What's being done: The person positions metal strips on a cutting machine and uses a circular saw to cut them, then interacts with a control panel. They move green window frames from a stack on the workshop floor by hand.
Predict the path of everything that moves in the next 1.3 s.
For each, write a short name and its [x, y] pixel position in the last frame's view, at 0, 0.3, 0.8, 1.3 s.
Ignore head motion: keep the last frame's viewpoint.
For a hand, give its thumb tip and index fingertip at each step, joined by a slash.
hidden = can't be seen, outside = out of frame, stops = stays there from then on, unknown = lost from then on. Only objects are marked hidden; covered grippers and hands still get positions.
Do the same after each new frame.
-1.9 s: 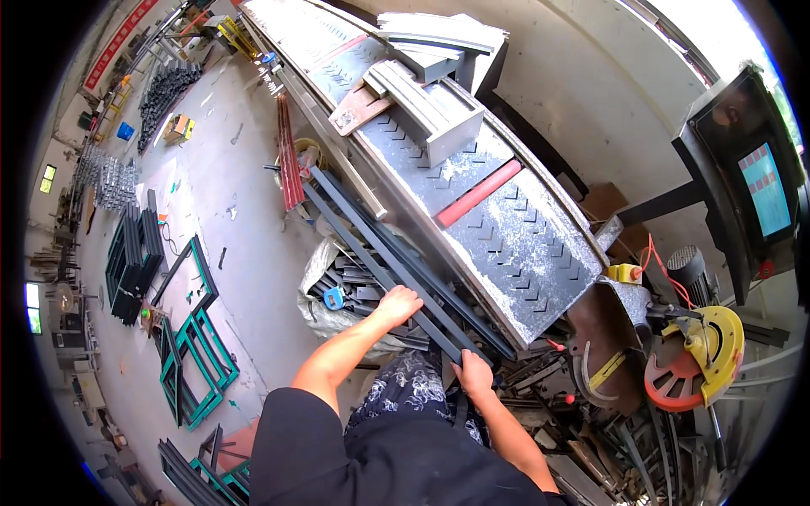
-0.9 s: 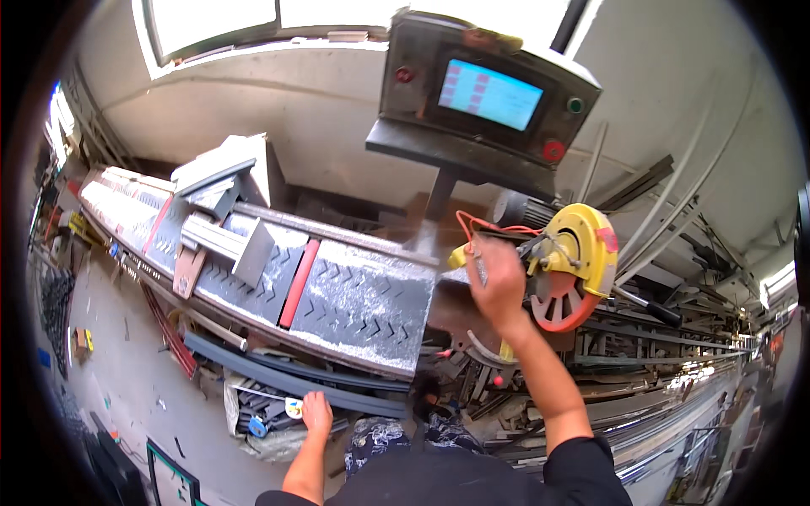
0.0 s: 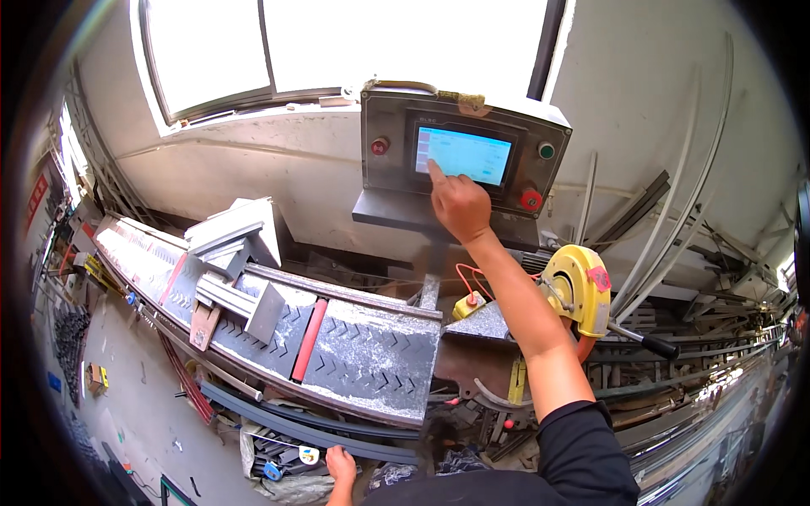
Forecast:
right hand: [441, 187]/[432, 161] [451, 185]/[443, 157] [451, 192]/[441, 167] [464, 191]/[459, 166]

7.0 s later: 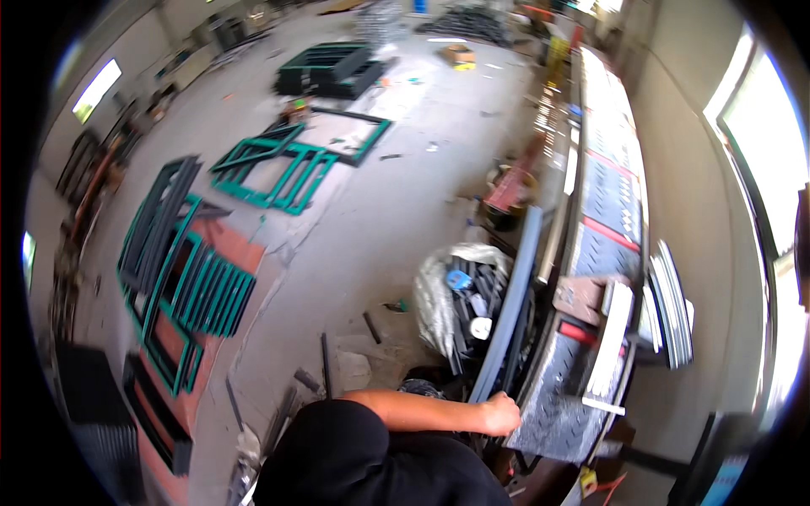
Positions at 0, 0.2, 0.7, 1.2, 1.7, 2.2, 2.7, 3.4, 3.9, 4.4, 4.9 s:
bunch of long dark grey metal strips: [511, 310] [514, 303] [505, 337] [501, 332] [505, 327] stops
short dark grey metal strip: hidden hidden hidden hidden [496, 505] [556, 476] [558, 466] stops
left hand: [503, 435]/[503, 423] [490, 437]/[489, 425] [479, 472]/[487, 464] [466, 473]/[471, 466] [512, 479]/[518, 474] [559, 451]/[566, 451] [573, 438]/[578, 437] [561, 452]/[572, 450] stops

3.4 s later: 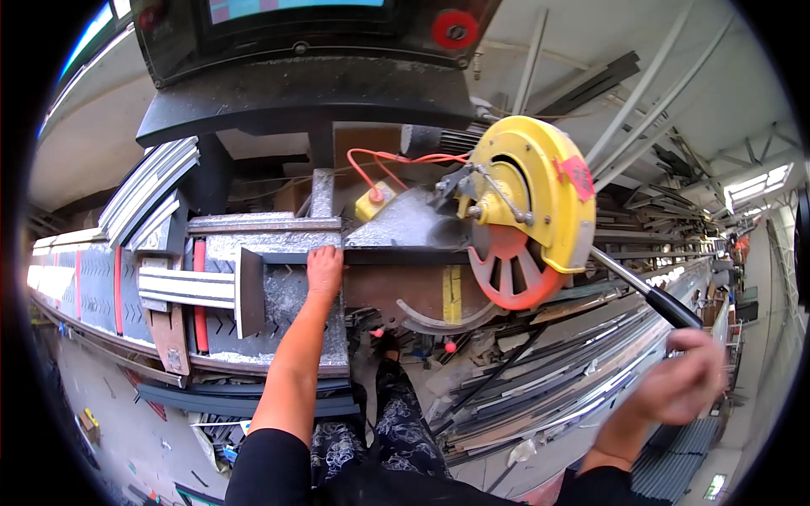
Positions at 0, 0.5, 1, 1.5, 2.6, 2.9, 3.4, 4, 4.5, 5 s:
yellow circular saw head with lever: [532, 202] [532, 202] [532, 202] [532, 202] [482, 256] [468, 259] [464, 260] [459, 258] [510, 250] [567, 215]
short dark grey metal strip: [367, 257] [367, 255] [364, 263] [367, 259] [360, 257] [358, 253] [360, 251] [357, 249] [358, 247] [352, 344]
left hand: [343, 268]/[336, 254] [336, 267]/[331, 256] [329, 278]/[323, 261] [335, 271]/[330, 255] [330, 264]/[324, 253] [329, 264]/[323, 252] [330, 263]/[324, 252] [327, 261]/[322, 250] [329, 264]/[324, 253] [323, 350]/[321, 346]
right hand: [677, 346]/[685, 323] [624, 253]/[620, 256] [521, 266]/[521, 268] [533, 259]/[530, 258] [512, 394]/[520, 380] [495, 389]/[503, 385] [487, 385]/[494, 380] [479, 380]/[486, 376] [542, 378]/[555, 372] [668, 291]/[651, 265]

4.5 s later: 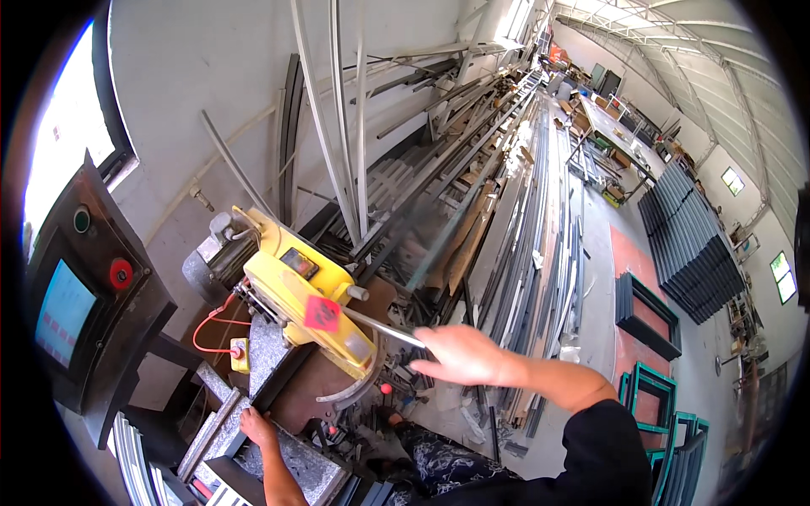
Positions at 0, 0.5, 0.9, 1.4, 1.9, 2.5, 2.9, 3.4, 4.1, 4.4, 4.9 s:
yellow circular saw head with lever: [310, 310] [252, 289] [284, 272] [284, 272] [284, 272] [284, 272] [284, 272] [284, 272] [305, 283] [337, 304] [330, 327]
short dark grey metal strip: [270, 390] [331, 451] [309, 490] [301, 494] [294, 498] stops
short dark grey metal strip: hidden hidden hidden hidden [322, 355] [278, 399] [282, 395] [281, 393] [282, 381] [277, 393] [277, 391]
left hand: [269, 416]/[259, 413] [326, 471]/[322, 470] outside [312, 504]/[299, 497] [315, 390]/[294, 379] [254, 436]/[249, 434] [258, 435]/[252, 434] [280, 414]/[267, 412] [276, 400]/[269, 399] [271, 408]/[267, 406] [274, 413]/[261, 411]
right hand: [417, 366]/[429, 349] [346, 251]/[343, 236] [388, 264]/[390, 258] [372, 270]/[372, 262] [356, 319]/[348, 310] [319, 359]/[323, 365] [311, 357]/[312, 360] [291, 387]/[291, 388] [416, 325]/[397, 271] [448, 378]/[446, 365] [437, 384]/[447, 380]

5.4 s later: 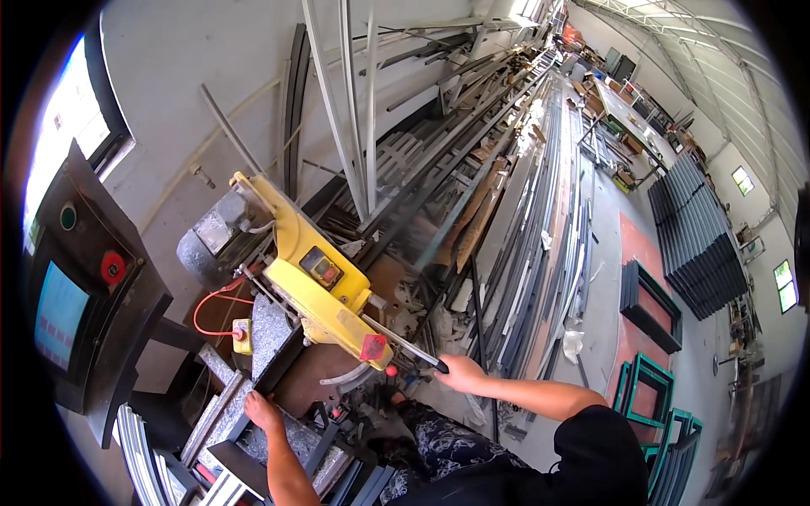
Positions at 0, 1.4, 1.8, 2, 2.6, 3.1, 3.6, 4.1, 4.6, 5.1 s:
yellow circular saw head with lever: [329, 314] [282, 265] [282, 265] [282, 265] [282, 265] [282, 265] [282, 265] [282, 265] [282, 265] hidden
bunch of long dark grey metal strips: [370, 487] [370, 487] [370, 487] [370, 487] [370, 487] [370, 487] [370, 487] [303, 468] [309, 470] [283, 460]
short dark grey metal strip: [321, 452] [321, 452] [307, 452] [297, 438] outside outside outside outside outside outside
short dark grey metal strip: [272, 377] [367, 499] outside outside outside outside outside outside outside outside
left hand: [270, 398]/[258, 395] outside/[356, 504] outside outside outside outside outside outside outside outside
right hand: [436, 375]/[442, 368] [325, 454]/[304, 445] [328, 443]/[313, 443] [329, 442]/[314, 435] [438, 505]/outside outside outside outside outside outside

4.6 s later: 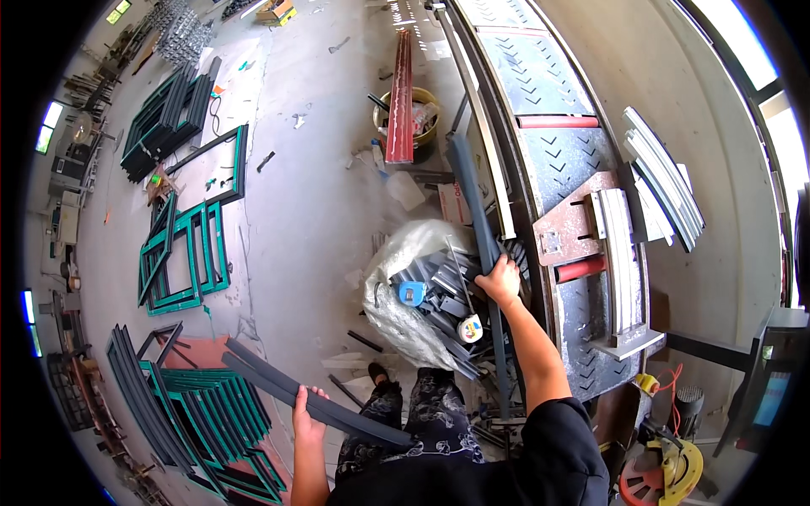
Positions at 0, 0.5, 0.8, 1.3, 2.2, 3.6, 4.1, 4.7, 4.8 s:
bunch of long dark grey metal strips: [491, 263] [510, 266] [486, 260] [276, 230] [184, 170] [178, 148] [186, 146] [207, 159] [208, 161]
short dark grey metal strip: [316, 401] [307, 403] [270, 388] [189, 328] [130, 256] [126, 189] [151, 178] [201, 179] [202, 180]
short dark grey metal strip: [311, 410] [307, 411] [279, 396] [197, 337] [142, 268] [134, 198] [158, 187] [206, 183] [207, 184]
left hand: [302, 387]/[307, 390] [296, 389]/[301, 390] [274, 379]/[280, 380] [187, 321]/[193, 324] [140, 260]/[145, 261] [135, 195]/[138, 195] [160, 177]/[163, 179] [206, 174]/[209, 180] [205, 174]/[210, 182]
right hand: [484, 277]/[505, 258] [500, 274]/[507, 259] [494, 288]/[495, 271] [291, 249]/[294, 234] [189, 176]/[194, 169] [180, 153]/[186, 148] [188, 150]/[192, 146] [211, 162]/[211, 157] [212, 164]/[212, 160]

